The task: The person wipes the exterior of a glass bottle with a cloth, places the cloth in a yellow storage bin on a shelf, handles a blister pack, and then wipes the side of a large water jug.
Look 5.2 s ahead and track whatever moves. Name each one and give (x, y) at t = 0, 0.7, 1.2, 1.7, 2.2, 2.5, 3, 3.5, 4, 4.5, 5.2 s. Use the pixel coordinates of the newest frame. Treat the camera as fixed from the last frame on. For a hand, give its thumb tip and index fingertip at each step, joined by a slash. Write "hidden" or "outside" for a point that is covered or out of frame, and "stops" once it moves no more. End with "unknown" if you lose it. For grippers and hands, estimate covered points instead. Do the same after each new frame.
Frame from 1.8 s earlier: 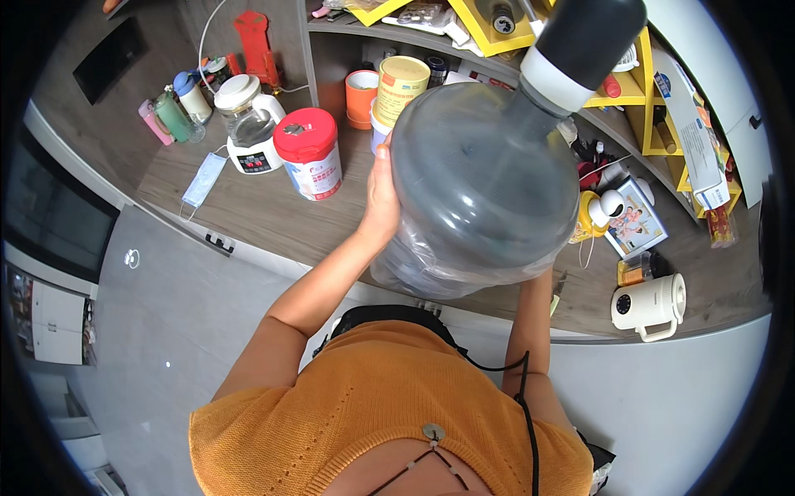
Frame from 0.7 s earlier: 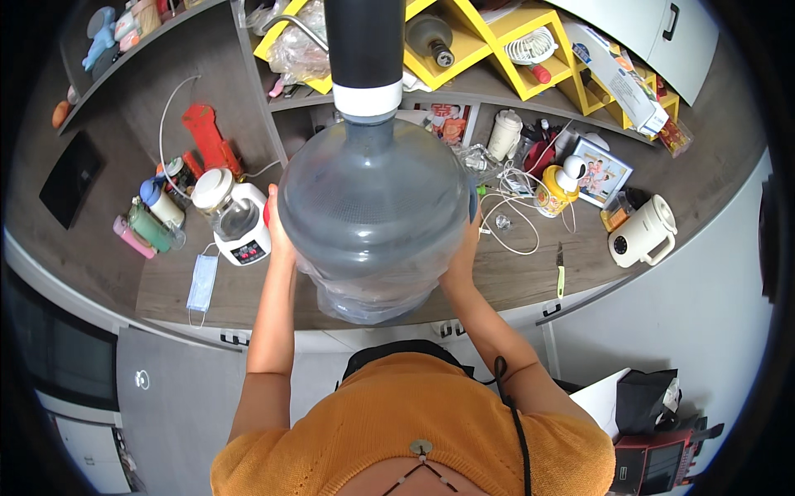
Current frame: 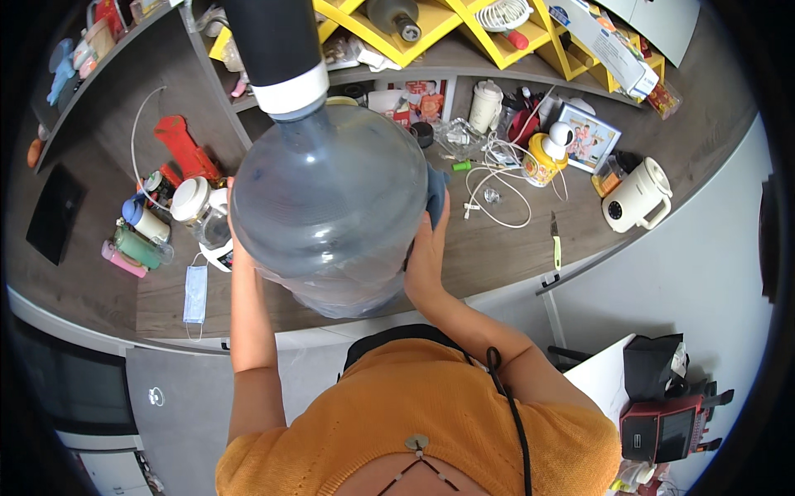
large blue water jug with pump: (332, 208) (331, 211) (329, 210) (320, 222) (308, 229) (322, 217) stops
blue cloth: (436, 195) (413, 172) (359, 101) (419, 168) (436, 241) (463, 246) (439, 227) (418, 205) (396, 171) (429, 154) (457, 248)
left hand: (233, 181)/(263, 173) (260, 233)/(228, 199) (271, 230)/(237, 200) (248, 240)/(226, 207) (237, 254)/(218, 230) (414, 287)/(426, 269) (424, 272)/(423, 253) (423, 265)/(417, 248) (432, 256)/(422, 243) (438, 254)/(433, 240) (429, 266)/(428, 253)
right hand: (425, 212)/(438, 185) (437, 199)/(421, 158) (359, 97)/(339, 94) (418, 207)/(408, 172) (448, 245)/(434, 241) (484, 258)/(471, 245) (454, 261)/(440, 258) (430, 230)/(415, 229) (406, 194)/(390, 185) (421, 179)/(411, 168) (479, 269)/(471, 275)

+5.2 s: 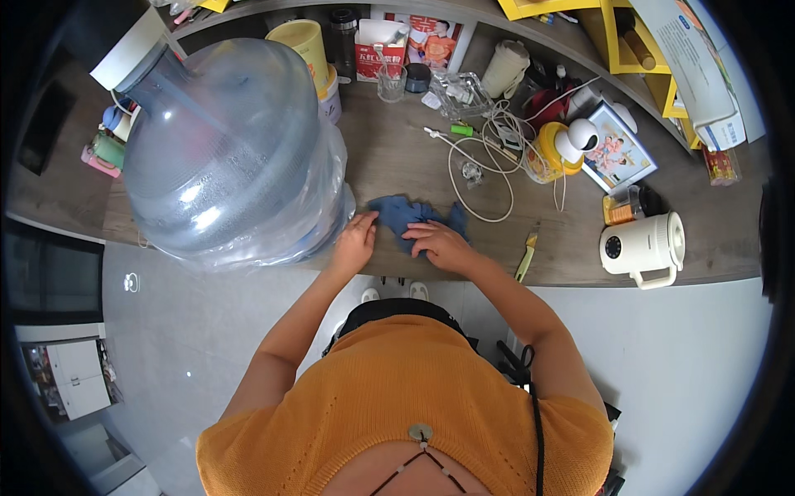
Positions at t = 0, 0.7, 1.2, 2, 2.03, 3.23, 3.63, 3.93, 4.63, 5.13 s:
blue cloth: (414, 217) (493, 173) (502, 201) (480, 222) (483, 221) (468, 231) stops
left hand: (371, 228)/(376, 214) (375, 234)/(377, 219) (382, 222)/(384, 208) (382, 220)/(383, 208) (380, 219)/(382, 207) (396, 154)/(398, 130) (404, 17)/outside outside outside outside
right hand: (429, 250)/(417, 253) (470, 191)/(469, 169) (475, 226)/(476, 202) (494, 229)/(488, 208) (497, 225)/(492, 204) (503, 123)/(500, 112) outside outside outside outside

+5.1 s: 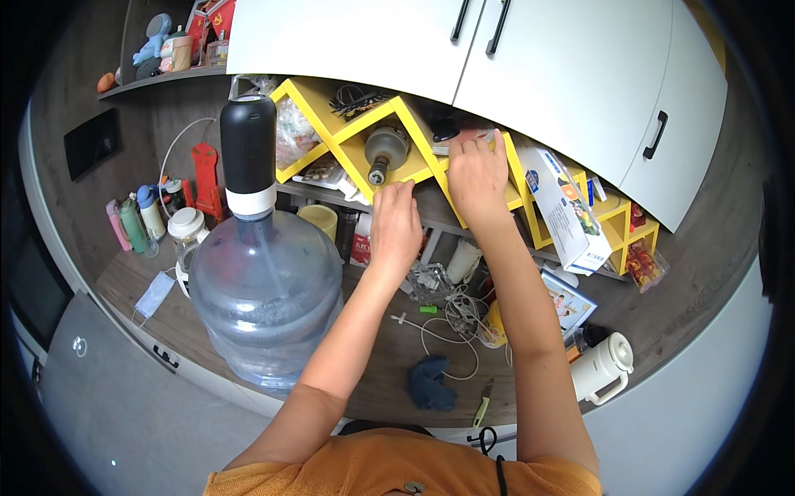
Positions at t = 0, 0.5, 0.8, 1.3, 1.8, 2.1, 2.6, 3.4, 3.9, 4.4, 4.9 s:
orange and white booklets: (465, 141) (470, 146) (471, 149) (473, 155) (471, 162) (474, 167) (474, 187) (418, 239) (409, 245) (409, 251) (396, 286)
black sunglasses: (443, 128) (443, 128) (449, 136) (447, 134) (445, 138) (446, 140) (445, 153) (388, 185) (383, 192) (385, 200) (388, 231)
white printed paper leaflet: hidden hidden hidden hidden hidden hidden hidden (457, 131) (455, 139) (468, 159) (445, 263)
left hand: (413, 203)/(411, 183) (420, 199)/(415, 184) (412, 174)/(424, 180) (437, 170)/(440, 176) (432, 164)/(430, 162) (439, 154)/(435, 156) (443, 174)/(438, 177) (384, 225)/(380, 227) (385, 229)/(378, 230) (385, 234)/(379, 236) (387, 266)/(380, 266)
right hand: (461, 162)/(462, 151) (471, 158)/(466, 149) (468, 165)/(463, 156) (471, 188)/(469, 174) (467, 206)/(463, 188) (467, 221)/(461, 202) (462, 250)/(465, 229) (465, 157)/(466, 138) (464, 161)/(467, 151) (484, 191)/(479, 182) (459, 320)/(449, 301)

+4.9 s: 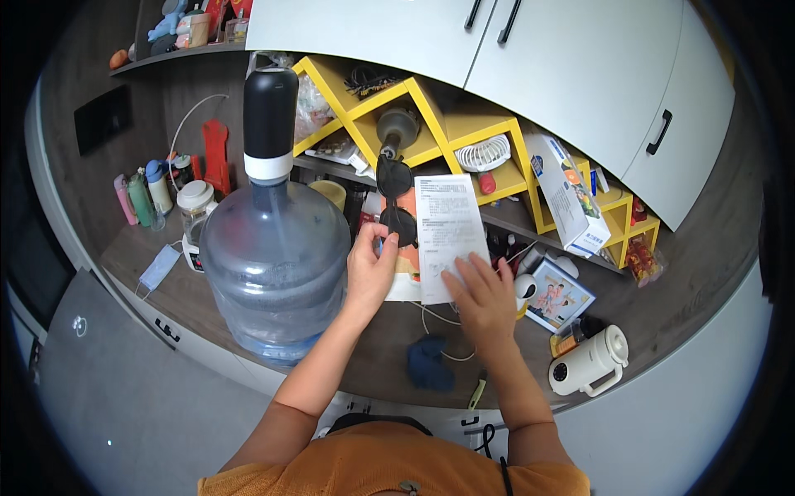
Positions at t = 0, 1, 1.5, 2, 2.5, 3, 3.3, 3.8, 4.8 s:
blue cloth: (430, 365) (430, 365) (429, 353) (453, 356) (465, 350) (429, 333) (427, 311) (414, 236) (438, 215)
knife with pale green handle: (478, 389) (478, 389) (478, 389) (478, 389) (478, 389) (480, 386) (484, 379) (490, 323) (481, 256)
orange and white booklets: (402, 254) (378, 340) (375, 349) stops
black sunglasses: (396, 202) (381, 338) (385, 344) (388, 347) stops
white printed paper leaflet: (450, 236) (403, 356) (402, 363) stops
left hand: (393, 239)/(387, 238) (368, 349)/(366, 351) (374, 362)/(369, 360) (379, 364)/(373, 352) (436, 353)/(443, 338) (408, 324)/(416, 316) (400, 302)/(408, 292) (391, 223)/(398, 214) (417, 198)/(418, 174)
right hand: (462, 293)/(452, 273) (400, 392)/(389, 376) (423, 379)/(425, 354) (466, 368)/(470, 355) (481, 350)/(482, 334) (473, 388)/(488, 382) (481, 391)/(488, 386) (485, 336)/(485, 321) (468, 273)/(477, 257)

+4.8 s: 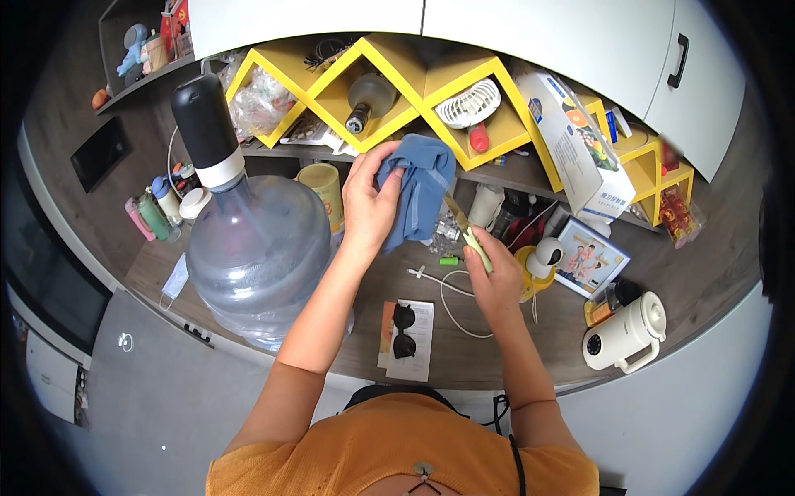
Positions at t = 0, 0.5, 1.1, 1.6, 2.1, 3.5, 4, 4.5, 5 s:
blue cloth: (419, 186) (441, 96) (420, 81) (422, 78) (421, 78) (417, 74) (420, 65) (405, 55) (414, 57)
knife with pale green handle: (467, 232) (476, 135) (428, 82) (437, 70) (433, 77) (415, 89) (425, 75) (395, 77) (404, 69)
left hand: (396, 169)/(393, 143) (424, 88)/(419, 69) (386, 99)/(385, 74) (401, 99)/(394, 80) (389, 81)/(381, 62) (352, 60)/(351, 50) stops
right hand: (468, 249)/(476, 228) (482, 165)/(488, 143) (456, 110)/(457, 104) (458, 84)/(466, 75) (452, 113)/(455, 107) (450, 129)/(452, 108) (440, 89)/(441, 76) (418, 89)/(418, 79) (433, 82)/(434, 79)

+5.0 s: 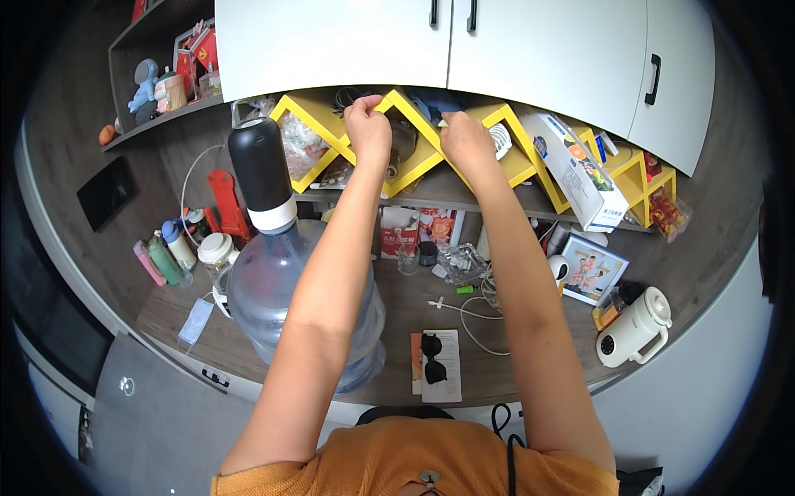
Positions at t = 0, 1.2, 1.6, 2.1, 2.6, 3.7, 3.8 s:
blue cloth: (431, 105) (429, 110) (445, 118) (444, 117) (449, 113) (463, 113) (462, 113)
knife with pale green handle: (441, 123) hidden (456, 137) (467, 130) (440, 128) (469, 116) (467, 117)
right hand: (451, 128)/(449, 125) (451, 110)/(451, 111) (467, 146)/(460, 137) (487, 144)/(478, 126) (449, 144)/(445, 136) (474, 129)/(477, 127) (474, 131)/(477, 130)

